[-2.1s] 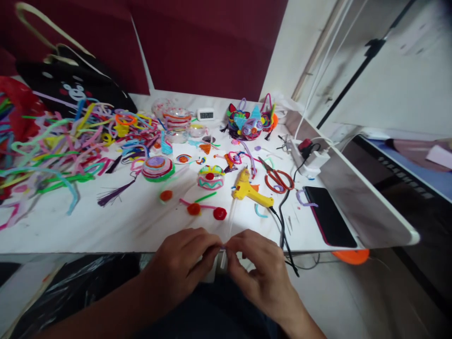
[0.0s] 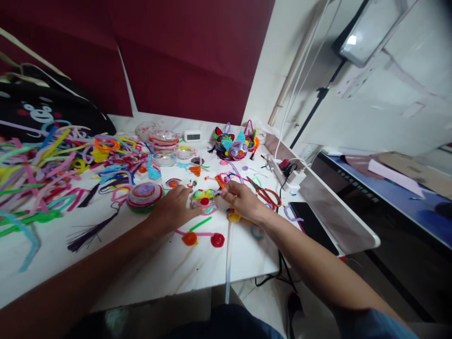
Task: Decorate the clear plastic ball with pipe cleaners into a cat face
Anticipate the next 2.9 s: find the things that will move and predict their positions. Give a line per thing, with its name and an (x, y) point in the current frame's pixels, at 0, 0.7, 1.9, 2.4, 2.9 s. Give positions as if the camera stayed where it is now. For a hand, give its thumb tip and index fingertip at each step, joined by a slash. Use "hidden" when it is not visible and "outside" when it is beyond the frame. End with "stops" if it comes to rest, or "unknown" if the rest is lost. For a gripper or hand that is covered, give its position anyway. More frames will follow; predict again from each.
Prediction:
small light purple pipe cleaner piece: (221, 192) (218, 185) (216, 187) (212, 189) (203, 189)
right hand: (223, 195)/(224, 197) (219, 186)/(221, 191) (218, 187)/(221, 193) (214, 189)/(216, 195) (207, 190)/(209, 197)

